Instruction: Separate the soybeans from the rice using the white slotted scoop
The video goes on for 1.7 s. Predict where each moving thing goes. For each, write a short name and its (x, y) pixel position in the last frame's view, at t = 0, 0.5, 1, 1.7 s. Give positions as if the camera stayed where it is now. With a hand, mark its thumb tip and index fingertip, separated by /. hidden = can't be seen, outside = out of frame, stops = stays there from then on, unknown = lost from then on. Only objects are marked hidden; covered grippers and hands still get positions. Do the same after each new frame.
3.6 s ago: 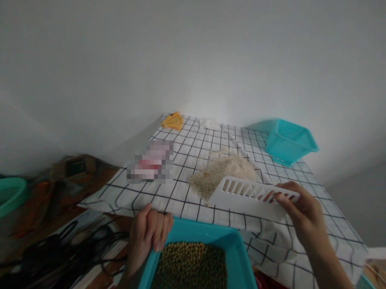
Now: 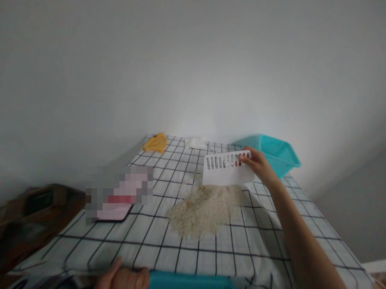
white slotted scoop: (227, 169) (228, 165) (207, 178) (204, 180)
right hand: (238, 156)/(243, 161) (241, 155)/(245, 160) (222, 166)/(226, 168) (218, 166)/(221, 166)

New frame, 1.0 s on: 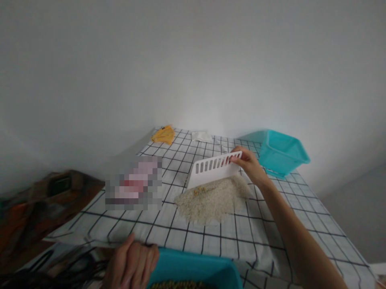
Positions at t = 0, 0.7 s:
left hand: (132, 242)/(130, 253) (143, 217)/(149, 211)

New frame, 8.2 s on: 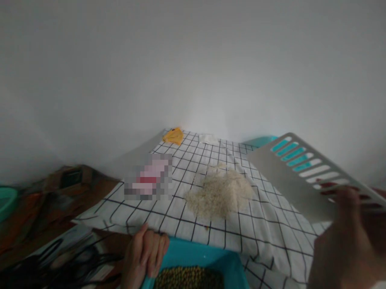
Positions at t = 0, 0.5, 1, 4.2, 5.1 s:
white slotted scoop: (308, 177) (284, 194) (268, 207) (243, 169) (220, 168)

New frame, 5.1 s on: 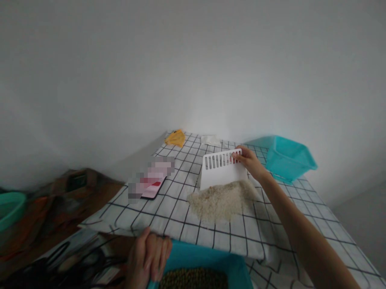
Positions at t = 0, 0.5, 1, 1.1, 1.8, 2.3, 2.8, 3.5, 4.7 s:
white slotted scoop: (223, 169) (220, 171) (232, 173) (238, 172) (267, 205) (263, 213) (266, 227) (236, 193) (243, 214)
right hand: (231, 154)/(236, 159) (228, 155)/(233, 158) (245, 156)/(250, 160) (253, 157)/(258, 161) (286, 196)/(290, 201) (284, 204)/(288, 207) (289, 213)/(293, 217) (252, 186)/(256, 192) (261, 208)/(266, 214)

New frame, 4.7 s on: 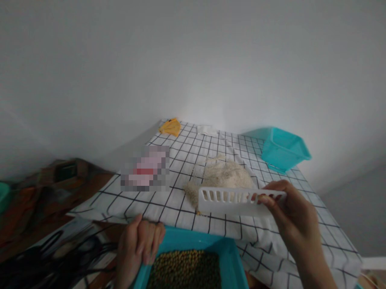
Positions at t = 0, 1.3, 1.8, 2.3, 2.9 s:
white slotted scoop: (238, 201) (251, 211) (242, 209) (245, 205) (247, 207)
left hand: (123, 224)/(131, 249) (142, 212)/(136, 247) (149, 218)/(132, 252) (146, 218)/(135, 253) (144, 216)/(136, 252)
right hand: (257, 194)/(261, 200) (271, 203)/(276, 206) (264, 200)/(267, 204) (268, 198)/(269, 202) (269, 199)/(271, 204)

